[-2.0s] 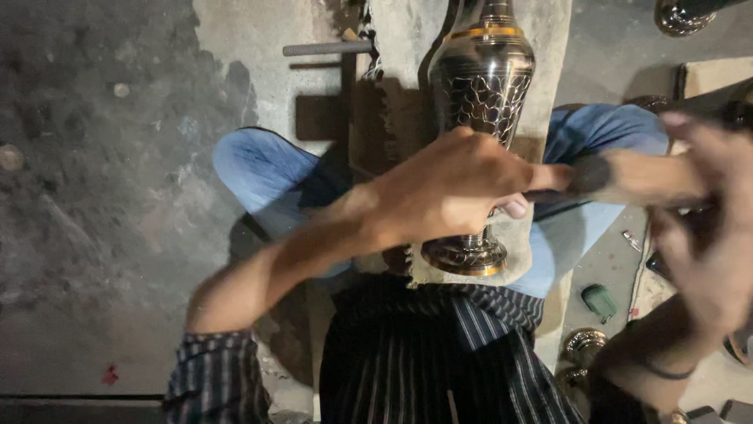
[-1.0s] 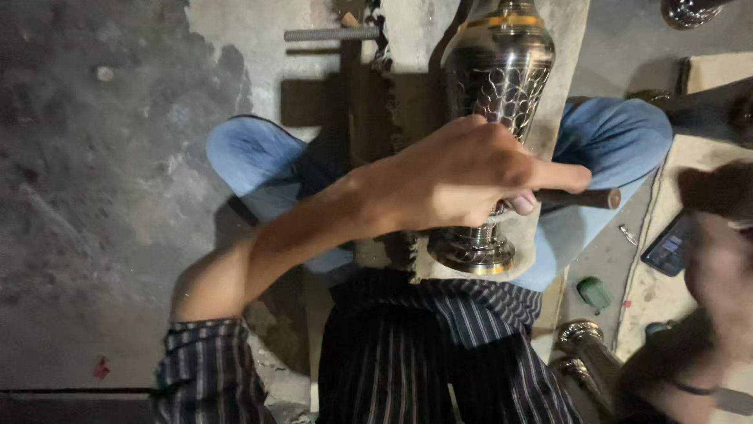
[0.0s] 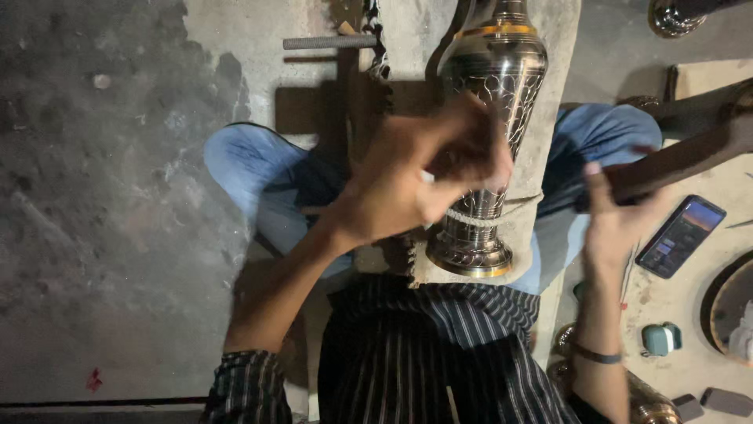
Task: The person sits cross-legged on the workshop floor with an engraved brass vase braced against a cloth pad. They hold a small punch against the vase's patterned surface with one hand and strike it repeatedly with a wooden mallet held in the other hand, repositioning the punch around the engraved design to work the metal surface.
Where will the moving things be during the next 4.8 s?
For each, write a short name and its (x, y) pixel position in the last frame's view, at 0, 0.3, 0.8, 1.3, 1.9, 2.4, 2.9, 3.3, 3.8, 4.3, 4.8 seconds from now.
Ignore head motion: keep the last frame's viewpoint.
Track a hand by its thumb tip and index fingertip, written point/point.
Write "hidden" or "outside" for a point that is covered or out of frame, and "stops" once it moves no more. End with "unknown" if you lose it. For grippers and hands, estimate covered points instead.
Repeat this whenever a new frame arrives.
metal engraving punch: (485, 139) (532, 171) (534, 182) (507, 185) (442, 180) (450, 181) (458, 181) (486, 171) (510, 170) (538, 178) (544, 201)
wooden mallet stick: (676, 163) (682, 174) (736, 152) (639, 139) (515, 83) (434, 160) (451, 136) (595, 48) (623, 127) (713, 149) (721, 210)
left hand: (499, 170)/(500, 145) (516, 188)/(547, 158) (506, 185)/(546, 156) (481, 176)/(526, 149) (462, 185)/(447, 176) (456, 190)/(464, 188) (460, 184)/(456, 172) (472, 172)/(489, 171) (486, 177)/(513, 150) (511, 185)/(554, 162) (506, 200)/(561, 187)
right hand: (587, 153)/(647, 129) (625, 163)/(663, 143) (675, 206)/(714, 164) (657, 161)/(655, 95) (598, 100)/(530, 26) (472, 115)/(422, 66) (569, 116)/(507, 65) (586, 68)/outside (668, 151)/(659, 81) (631, 168)/(694, 138) (689, 212)/(707, 183)

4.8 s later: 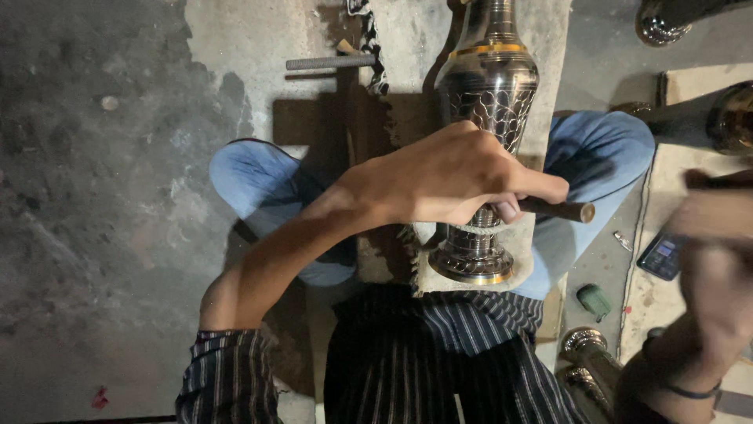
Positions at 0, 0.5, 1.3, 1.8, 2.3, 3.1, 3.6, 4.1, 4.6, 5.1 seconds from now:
metal engraving punch: (544, 207) (519, 140) (549, 196) (550, 211) (557, 210) (542, 187) (488, 173) (436, 159) (386, 147) (559, 185)
wooden mallet stick: (718, 212) (647, 206) (680, 218) (601, 226) (678, 243) (684, 159) (522, 149) (438, 194) (687, 138) (618, 189)
left hand: (506, 207)/(559, 194) (528, 174)/(538, 149) (521, 192)/(585, 176) (516, 206)/(571, 199) (522, 205)/(556, 198) (510, 194)/(548, 169) (450, 198)/(474, 195) (453, 220)/(449, 210) (412, 159)/(397, 147) (515, 183)/(581, 165)
right hand: (686, 215)/(702, 185) (586, 195)/(625, 185) (614, 213)/(648, 213) (565, 238)/(601, 227) (605, 235)/(653, 224) (665, 195)/(681, 175) (605, 132)/(545, 57) (528, 159)/(453, 132) (629, 163)/(686, 119) (564, 199)/(600, 179)

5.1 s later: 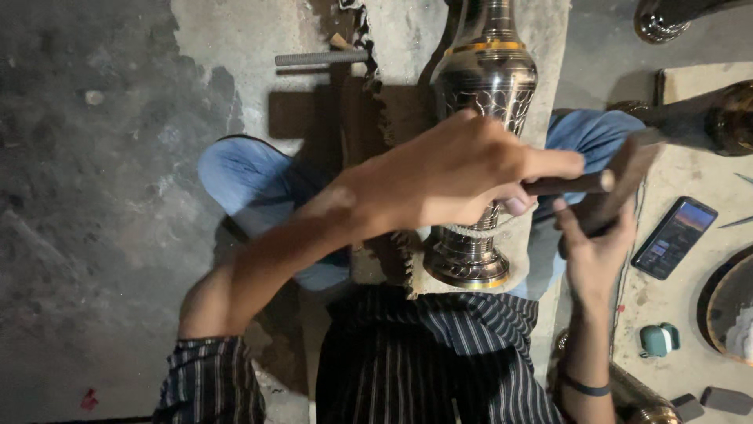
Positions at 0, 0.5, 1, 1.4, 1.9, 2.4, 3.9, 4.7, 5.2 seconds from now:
metal engraving punch: (555, 186) (559, 195) (537, 181) (489, 180) (465, 186) hidden hidden (458, 170) hidden
wooden mallet stick: (614, 188) (704, 217) (702, 136) (592, 112) (500, 124) (430, 183) (479, 177) (641, 76) (391, 149)
left hand: (511, 183)/(578, 166) (529, 200)/(598, 173) (505, 193)/(534, 168) (466, 184)/(487, 183) (453, 191)/(458, 193) (459, 201)/(466, 197) (445, 205)/(440, 198) (461, 171)/(472, 169) (446, 179)/(469, 181)
right hand: (560, 199)/(596, 178) (699, 226)/(715, 202) (687, 173)/(698, 134) (618, 109)/(594, 59) (571, 95)/(509, 50) (542, 155)/(437, 107) (602, 149)/(521, 123) (582, 126)/(613, 123) (565, 40)/(510, 69)

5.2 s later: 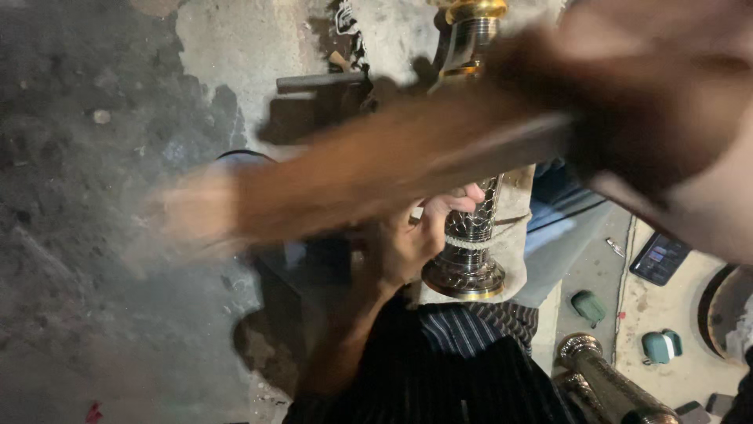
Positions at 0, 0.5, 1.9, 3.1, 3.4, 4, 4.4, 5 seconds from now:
metal engraving punch: hidden hidden (340, 206) (402, 241) (392, 238) (317, 214) (400, 129) (577, 196)
wooden mallet stick: (388, 165) (477, 137) (628, 159) (634, 170) (637, 174) (618, 168) (610, 168) (596, 213)
left hand: (443, 191)/(465, 193) (451, 191)/(463, 194) (358, 212)/(350, 204) (427, 229)/(418, 223) (423, 227)/(411, 223) (320, 210)/(327, 209) (426, 147)/(426, 92) (560, 206)/(627, 189)
right hand: (549, 62)/(500, 89) (550, 103)/(504, 60) (583, 182)/(607, 177) (589, 170)/(621, 165) (591, 179)/(615, 170) (582, 178)/(609, 168) (577, 175)/(602, 175) (557, 202)/(585, 198)

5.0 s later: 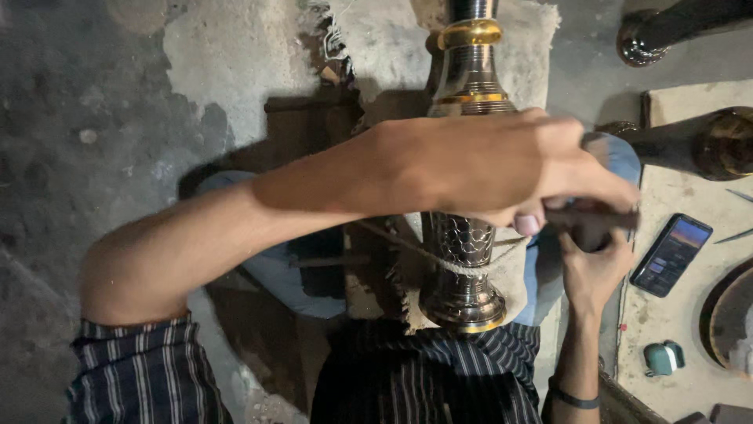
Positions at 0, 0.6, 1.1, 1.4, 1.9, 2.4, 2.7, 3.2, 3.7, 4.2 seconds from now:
metal engraving punch: (576, 216) (568, 250) (574, 229) (563, 209) (490, 175) (479, 180) (505, 169) (539, 190) (555, 235) (550, 231)
wooden mallet stick: (594, 226) (639, 292) (696, 257) (675, 230) (686, 132) (569, 127) (728, 48) (710, 193) (650, 260) (603, 252)
left hand: (560, 226)/(628, 209) (559, 250)/(612, 266) (542, 211)/(616, 200) (514, 195)/(588, 186) (479, 188)/(502, 155) (470, 200)/(491, 175) (473, 186)/(516, 152) (512, 197)/(562, 171) (525, 220)/(578, 214) (517, 219)/(584, 229)
right hand: (555, 215)/(583, 210) (598, 261)/(640, 262) (692, 254)/(691, 251) (649, 257)/(685, 219) (616, 177)/(659, 139) (607, 133)/(621, 73) (633, 159)/(656, 103) (651, 209)/(686, 168) (608, 247)/(652, 228) (579, 237)/(622, 221)

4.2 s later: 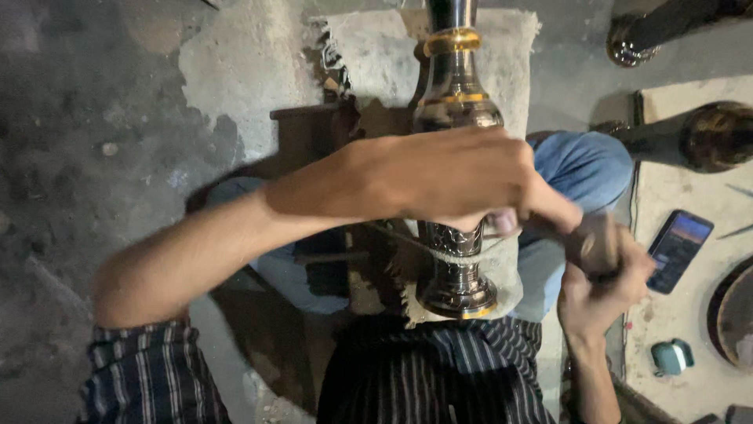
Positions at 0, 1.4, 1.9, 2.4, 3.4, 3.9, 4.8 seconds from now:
metal engraving punch: (544, 226) hidden hidden hidden (478, 173) (508, 181) (459, 170)
wooden mallet stick: (600, 247) (462, 153) (391, 236) (437, 133) (679, 97) (588, 139) (601, 207)
left hand: (512, 215)/(577, 223) (433, 202)/(442, 194) (436, 213)/(435, 205) (437, 194)/(442, 183) (462, 190)/(485, 160) (449, 193)/(506, 177) (463, 188)/(476, 159)
right hand: (577, 234)/(617, 216) (509, 127)/(455, 79) (443, 178)/(396, 95) (555, 122)/(543, 55) (623, 114)/(636, 90) (584, 164)/(611, 129) (550, 183)/(575, 173)

